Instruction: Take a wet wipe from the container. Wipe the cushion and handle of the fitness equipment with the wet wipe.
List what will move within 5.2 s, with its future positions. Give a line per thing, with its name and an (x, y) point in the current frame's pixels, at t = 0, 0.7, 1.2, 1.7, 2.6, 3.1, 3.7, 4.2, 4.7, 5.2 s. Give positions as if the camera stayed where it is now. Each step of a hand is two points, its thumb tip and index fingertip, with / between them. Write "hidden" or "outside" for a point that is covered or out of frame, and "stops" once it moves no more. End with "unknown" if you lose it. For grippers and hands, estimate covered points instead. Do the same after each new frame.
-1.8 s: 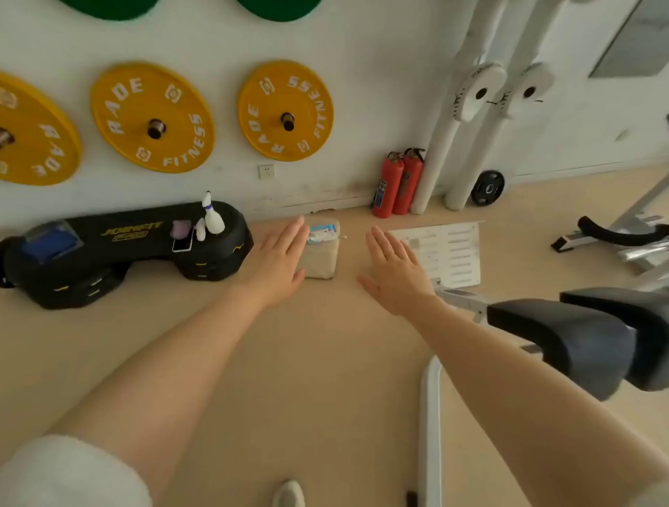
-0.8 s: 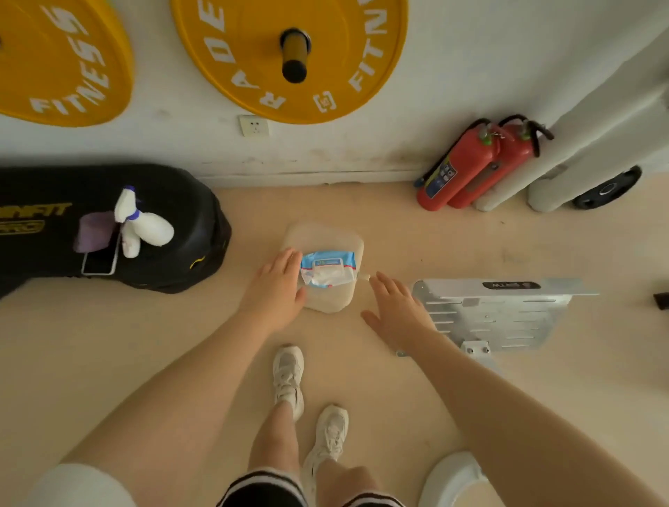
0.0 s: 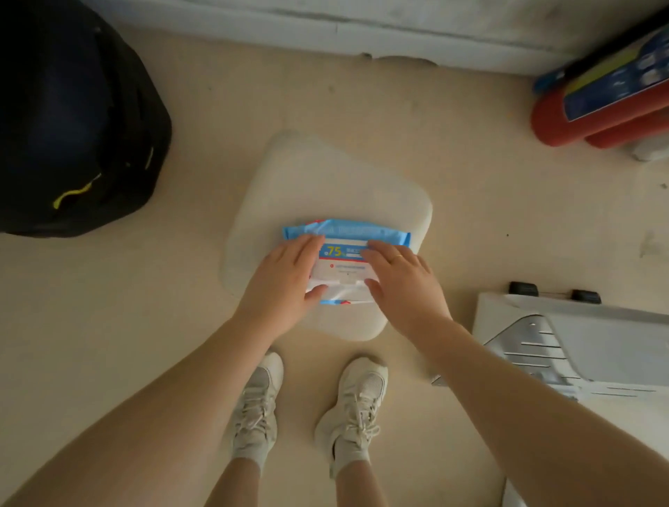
blue and white wet wipe pack with flip lid: (346, 260) (341, 264) (345, 261) (344, 263) (355, 260) (343, 252) (334, 235) stops
white wet wipe: hidden hidden (335, 264) (369, 241) (424, 293) (409, 287) hidden hidden hidden hidden
left hand: (316, 293)/(312, 247) (308, 291)/(315, 246) (306, 290)/(319, 257) (302, 289)/(317, 253) (328, 251)/(357, 206) (335, 284)/(344, 259) unknown
right hand: (367, 278)/(361, 248) (369, 214)/(384, 218) (348, 269)/(352, 259) (385, 245)/(377, 247) (442, 260)/(449, 268) (423, 256)/(414, 257) unknown

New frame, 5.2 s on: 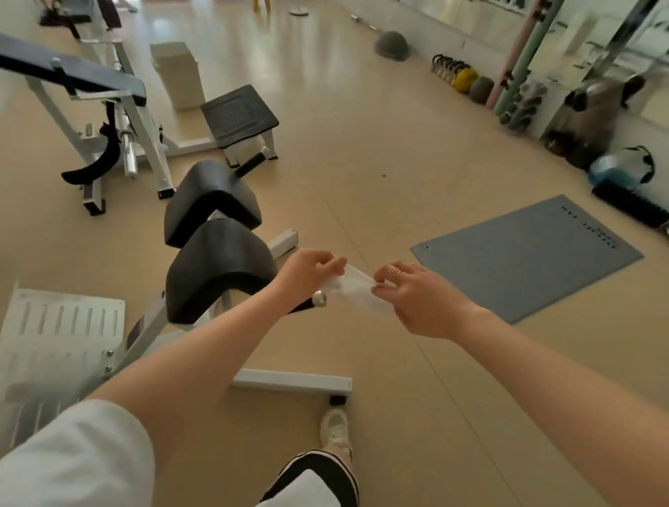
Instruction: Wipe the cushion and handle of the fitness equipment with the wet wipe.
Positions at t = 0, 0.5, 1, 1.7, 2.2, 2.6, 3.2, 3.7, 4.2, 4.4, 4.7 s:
white wet wipe: (359, 287) (357, 190) (339, 144) (207, 189) (158, 266) (170, 313) (170, 302) (167, 270) (168, 291) (170, 269) (175, 306)
left hand: (345, 261)/(343, 273) (351, 178)/(342, 169) (341, 150)/(334, 141) (180, 249)/(157, 259) (189, 273)/(178, 304) (192, 277)/(181, 296) (194, 282)/(181, 310) (194, 283)/(181, 315) (195, 279)/(183, 307) (195, 280)/(182, 307) (200, 277)/(186, 299)
right hand: (395, 298)/(379, 297) (361, 184)/(362, 187) (331, 142)/(327, 151) (196, 173)/(192, 183) (150, 261)/(144, 272) (169, 301)/(164, 319) (172, 287)/(167, 308) (170, 258)/(171, 275) (177, 278)/(171, 301) (174, 259)/(168, 277) (191, 296)/(184, 318)

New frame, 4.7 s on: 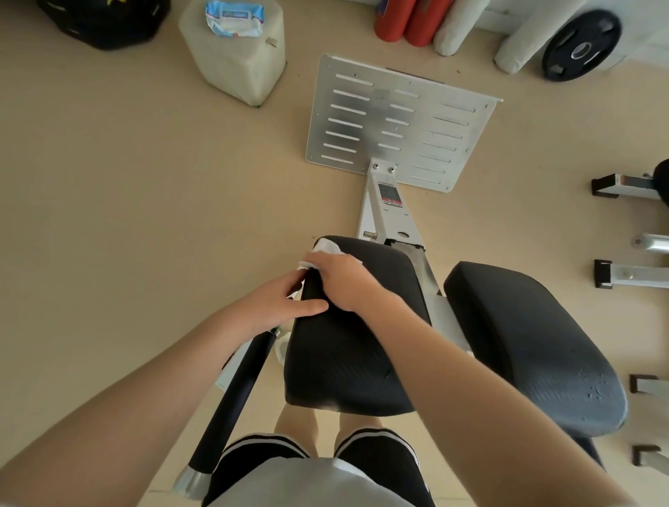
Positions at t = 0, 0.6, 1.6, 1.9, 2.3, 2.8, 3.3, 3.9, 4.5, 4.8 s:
white wet wipe: (325, 250) (313, 261) (397, 260) (402, 280) (404, 270) (396, 279) (326, 286) (331, 293) (328, 312) (417, 322)
left hand: (331, 302)/(326, 267) (331, 324)/(322, 277) (332, 317)/(320, 273) (328, 307)/(304, 273) (323, 305)/(306, 287) (327, 307)/(319, 287) (286, 273)/(313, 289) (285, 285)/(315, 288) (280, 288)/(323, 296) (285, 313)/(323, 305)
right hand: (326, 276)/(305, 255) (314, 286)/(289, 269) (414, 269)/(386, 256) (415, 294)/(390, 281) (416, 281)/(391, 264) (409, 291)/(385, 273) (324, 320)/(303, 294) (314, 321)/(293, 289) (306, 336)/(288, 300) (398, 334)/(395, 314)

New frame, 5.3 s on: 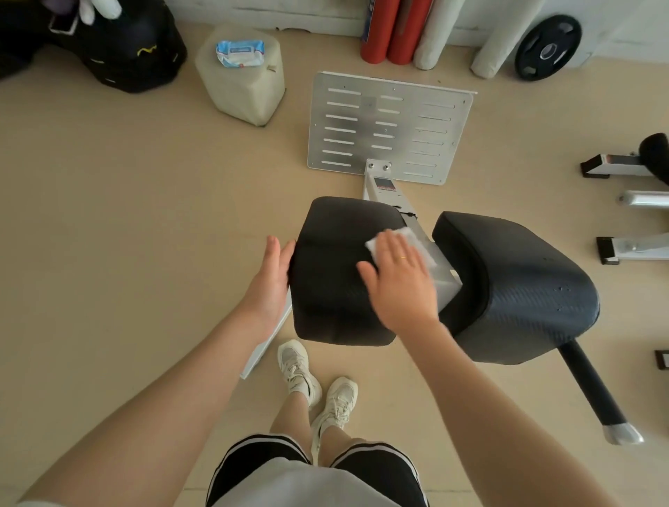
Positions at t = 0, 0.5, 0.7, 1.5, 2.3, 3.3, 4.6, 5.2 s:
white wet wipe: (398, 245) (334, 250) (413, 265) (406, 278) (360, 281) (407, 299) (391, 318) (399, 311)
left hand: (274, 234)/(305, 237) (257, 245)/(301, 250) (255, 248)/(300, 251) (261, 243)/(300, 252) (267, 270)/(301, 262) (289, 315)/(303, 286) (269, 317)/(295, 280) (286, 320)/(299, 284)
right hand: (360, 259)/(381, 227) (296, 286)/(311, 240) (375, 291)/(396, 252) (357, 289)/(396, 257) (307, 302)/(343, 267) (399, 317)/(416, 278) (352, 323)/(376, 296) (361, 318)/(386, 291)

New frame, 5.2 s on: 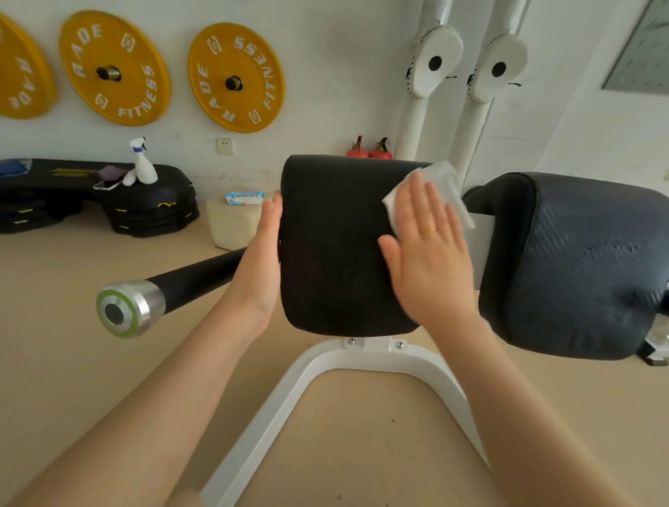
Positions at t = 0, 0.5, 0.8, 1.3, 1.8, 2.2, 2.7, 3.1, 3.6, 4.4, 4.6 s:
white wet wipe: (430, 198) (367, 269) (394, 221) (367, 233) (332, 271) (325, 246) (397, 252) (417, 282) (363, 303) (317, 300) (388, 291)
left hand: (274, 199)/(294, 184) (278, 198)/(285, 188) (275, 203)/(291, 188) (292, 201)/(293, 192) (283, 226)/(289, 210) (263, 230)/(295, 216) (282, 247)/(287, 225) (279, 243)/(295, 228) (283, 249)/(296, 229) (266, 247)/(290, 232) (256, 250)/(292, 231)
right hand: (380, 230)/(405, 178) (337, 334)/(342, 284) (363, 266)/(380, 214) (374, 273)/(360, 228) (324, 302)/(312, 269) (315, 278)/(307, 243) (390, 283)/(396, 244) (414, 309)/(409, 272) (354, 328)/(338, 291) (294, 329)/(276, 301) (380, 316)/(358, 289)

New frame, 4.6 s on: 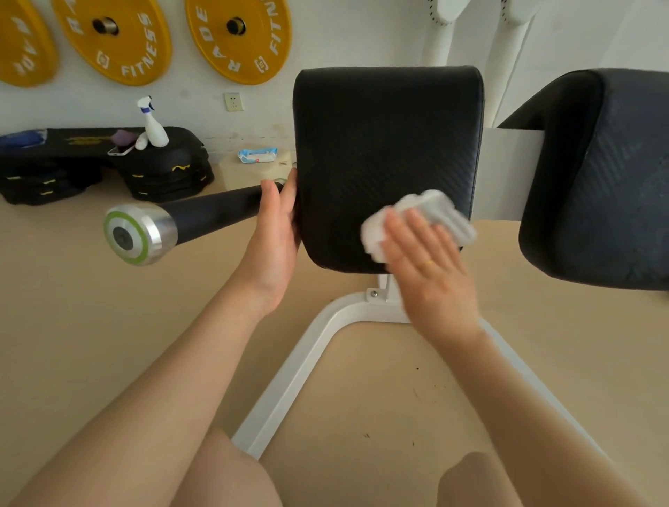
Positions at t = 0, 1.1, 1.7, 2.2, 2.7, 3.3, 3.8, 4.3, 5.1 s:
white wet wipe: (417, 223) outside (298, 118) (307, 139) (312, 133) (351, 155) (417, 151) (435, 132) (460, 101)
left hand: (270, 177)/(309, 163) (218, 67)/(286, 107) (235, 99)/(272, 109) (279, 88)/(292, 111) (331, 84)/(314, 113) (340, 102)/(325, 126) (352, 114)/(333, 137) (405, 81)/(379, 102) (412, 92)/(386, 80)
right hand: (408, 252)/(384, 221) outside (297, 107)/(300, 131) (305, 131)/(318, 138) (308, 119)/(315, 142) (360, 151)/(369, 157) (413, 151)/(416, 158) (443, 122)/(434, 147) (459, 106)/(450, 111)

